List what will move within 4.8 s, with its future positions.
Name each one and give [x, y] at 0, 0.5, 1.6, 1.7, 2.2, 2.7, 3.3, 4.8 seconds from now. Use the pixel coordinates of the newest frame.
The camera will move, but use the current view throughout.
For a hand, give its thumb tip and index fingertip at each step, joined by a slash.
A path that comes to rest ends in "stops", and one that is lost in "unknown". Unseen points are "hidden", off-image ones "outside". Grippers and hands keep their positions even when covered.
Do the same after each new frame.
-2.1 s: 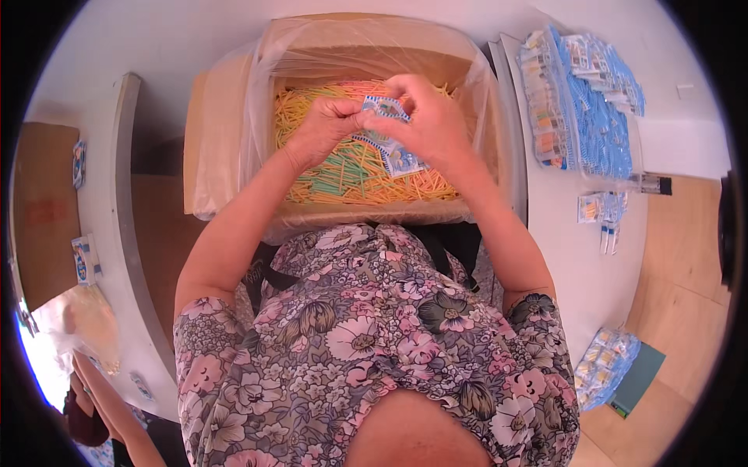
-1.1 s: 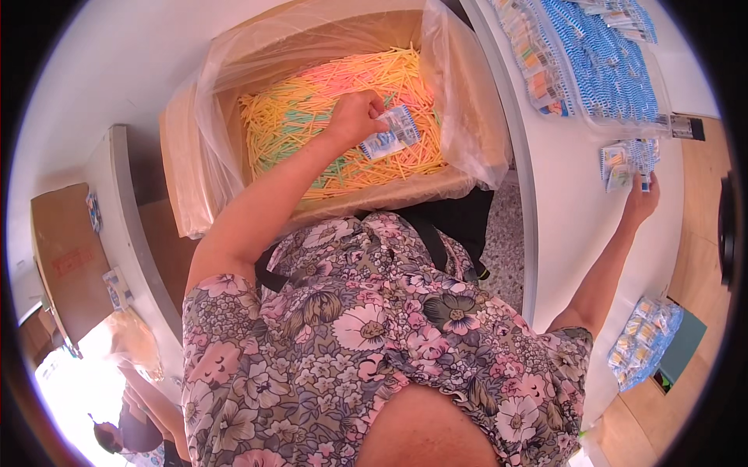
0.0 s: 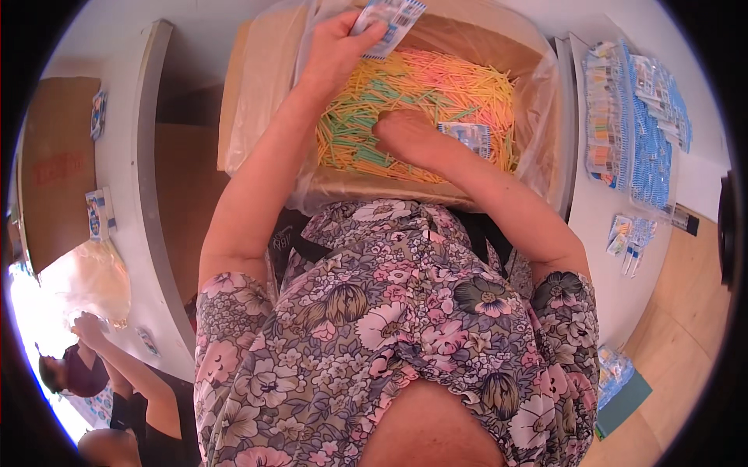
blue and white packet: [389, 23] [406, 14] [441, 100] [444, 108] [427, 120] [437, 89] [443, 84] [599, 238]
blue and white packet: [465, 138] [465, 138] [465, 138] [465, 138] [465, 138] [465, 138] [465, 138] [449, 133]
bunch of green sticks: hidden hidden [433, 58] [444, 64] [453, 77] [460, 153] [470, 63] hidden
left hand: [384, 27]/[389, 21] [397, 25]/[401, 18] [430, 110]/[431, 107] [427, 115]/[429, 109] [414, 118]/[416, 114] [427, 87]/[434, 88] [433, 90]/[440, 88] [428, 138]/[443, 107]
right hand: [382, 139]/[386, 139] [374, 153]/[375, 153] [422, 60]/[423, 50] [421, 61]/[427, 59] [449, 57]/[454, 69] [449, 150]/[458, 153] [458, 52]/[472, 61] [611, 245]/[619, 242]

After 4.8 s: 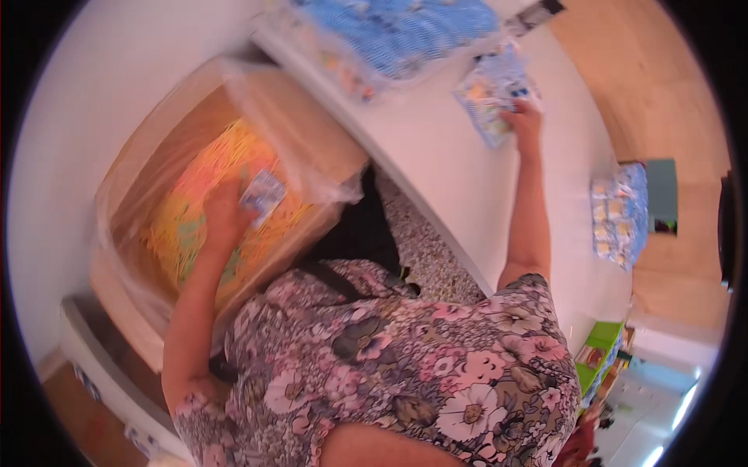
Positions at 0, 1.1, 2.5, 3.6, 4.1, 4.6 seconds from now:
blue and white packet: [263, 195] [181, 196] [109, 259] [94, 235] stops
bunch of green and yellow sticks: hidden hidden hidden [187, 184] [198, 195] [196, 182]
left hand: [256, 212]/[242, 182] [191, 182]/[203, 177] [109, 231]/[110, 221] [108, 224]/[110, 213] stops
right hand: [502, 112]/[509, 101] [242, 193]/[242, 177] [196, 264]/[195, 251] [179, 189]/[181, 192] [205, 195]/[201, 191] [189, 188]/[190, 194]

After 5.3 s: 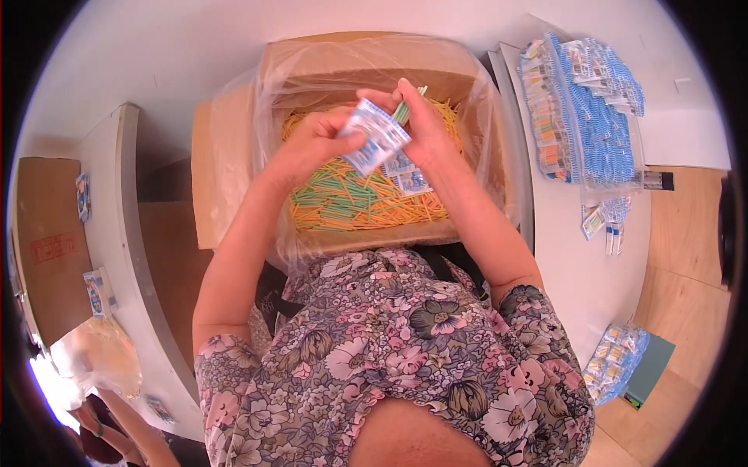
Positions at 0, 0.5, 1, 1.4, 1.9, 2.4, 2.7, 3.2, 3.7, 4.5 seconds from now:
blue and white packet: [372, 137] [419, 172] [412, 182] [399, 136] [406, 141] [407, 138] [424, 161] [594, 223] stops
blue and white packet: [403, 170] [403, 170] [403, 170] [403, 170] [403, 170] [403, 170] [403, 170] [403, 170] [413, 165] [328, 83]
bunch of green and yellow sticks: [407, 106] [422, 135] [428, 142] [438, 200] [459, 138] [412, 141] hidden hidden hidden hidden
left hand: [362, 129]/[372, 125] [415, 174]/[419, 170] [417, 177]/[423, 168] [395, 137]/[402, 133] [399, 143]/[403, 138] [397, 139]/[403, 136] [404, 155]/[409, 153] [396, 164]/[399, 141] [403, 163]/[401, 143] [321, 79]/[324, 74]
right hand: [402, 80]/[397, 101] [420, 119]/[395, 123] [406, 136]/[417, 139] [430, 192]/[441, 193] [444, 115]/[452, 127] [419, 119]/[431, 122] [452, 170]/[460, 160] [603, 220]/[611, 214] [614, 225]/[620, 219] [354, 135]/[353, 129]

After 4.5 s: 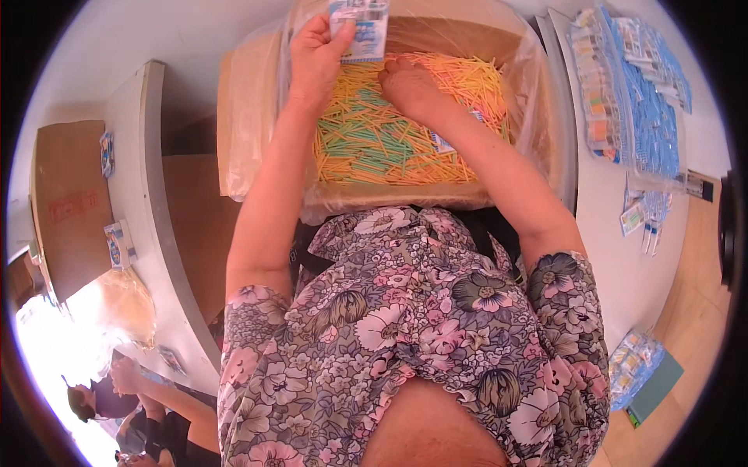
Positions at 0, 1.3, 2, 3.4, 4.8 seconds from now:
blue and white packet: [360, 29] [351, 17] [461, 86] [504, 131] [503, 107]
bunch of yellow, orange and green sticks: hidden [407, 66] [514, 64] [505, 84] [524, 90]
left hand: [352, 26]/[356, 21] [344, 16]/[346, 11] [450, 82]/[452, 77] [490, 130]/[499, 125] [487, 115]/[494, 112]
right hand: [390, 88]/[389, 82] [394, 45]/[387, 50] [532, 33]/[514, 41] [503, 76]/[479, 79] [511, 66]/[523, 80]

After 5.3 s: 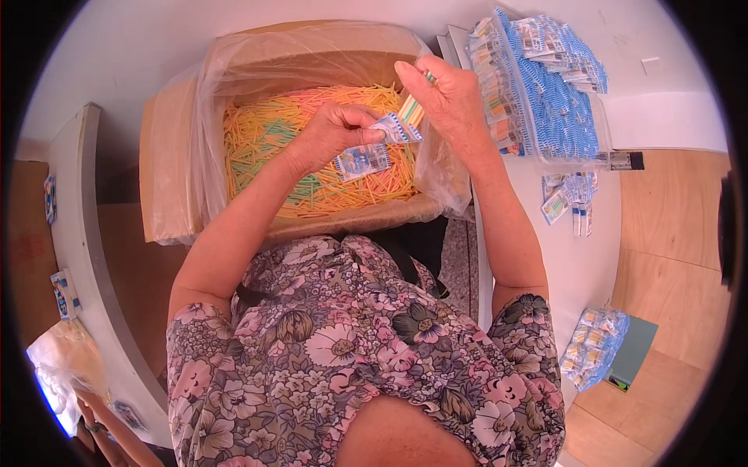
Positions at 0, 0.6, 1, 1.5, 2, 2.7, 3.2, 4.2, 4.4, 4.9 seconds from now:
blue and white packet: [395, 130] [390, 122] [384, 129] [440, 190] [567, 206] [552, 212] stops
blue and white packet: [363, 160] [363, 160] [363, 160] [363, 160] [364, 149] [363, 154] [373, 146] [322, 101] [280, 78] [277, 71]
blue and white packet: hidden hidden hidden hidden hidden hidden hidden [372, 158] [332, 155] [304, 159]
bunch of yellow, orange and green sticks: [417, 99] [396, 109] [388, 136] hidden hidden hidden hidden hidden hidden hidden
left hand: [380, 139]/[386, 136] [377, 124]/[385, 124] [379, 128]/[388, 132] [383, 145]/[384, 148] [361, 151]/[362, 128] [362, 149]/[362, 131] [365, 144]/[361, 141] [305, 105]/[307, 101] [267, 81]/[276, 76] [259, 71]/[269, 69]
right hand: [401, 75]/[419, 89] [404, 101]/[409, 92] [424, 103]/[423, 90] [466, 183]/[471, 170] [573, 207]/[586, 203] [456, 162]/[459, 155] [421, 151]/[425, 137] [375, 152]/[378, 142] [300, 181]/[303, 177] [282, 213]/[287, 211]

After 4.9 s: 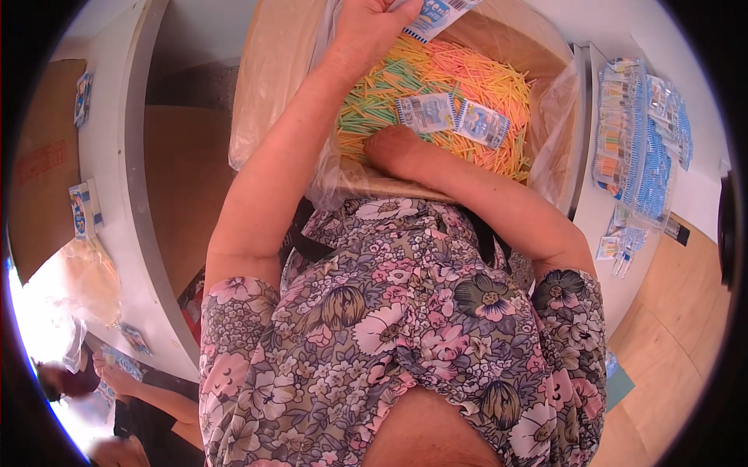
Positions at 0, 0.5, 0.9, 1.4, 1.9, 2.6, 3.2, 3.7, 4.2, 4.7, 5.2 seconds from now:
blue and white packet: [437, 13] outside [432, 26] [476, 91] [476, 114] [474, 125] [481, 91] [481, 83] [476, 71] [485, 76] [504, 82]
bunch of mostly yellow sticks: hidden [405, 130] [445, 57] [471, 48] [481, 64] [491, 91] [481, 163] [539, 108] [534, 122] [524, 69] hidden
left hand: [417, 4]/[427, 7] outside [419, 25]/[427, 28] [464, 90]/[467, 91] [463, 104]/[466, 100] [465, 121]/[472, 119] [475, 88]/[483, 88] [467, 70]/[468, 70] [465, 68]/[468, 66] [470, 75]/[476, 67] [474, 78]/[480, 72]
right hand: [376, 157]/[379, 156] [392, 124]/[392, 131] [441, 28]/[431, 31] [458, 43]/[446, 36] [463, 57]/[469, 61] [489, 70]/[491, 81] [475, 152]/[482, 156] [527, 76]/[538, 93] [515, 96]/[526, 110] [507, 42]/[520, 62] [504, 92]/[511, 83]

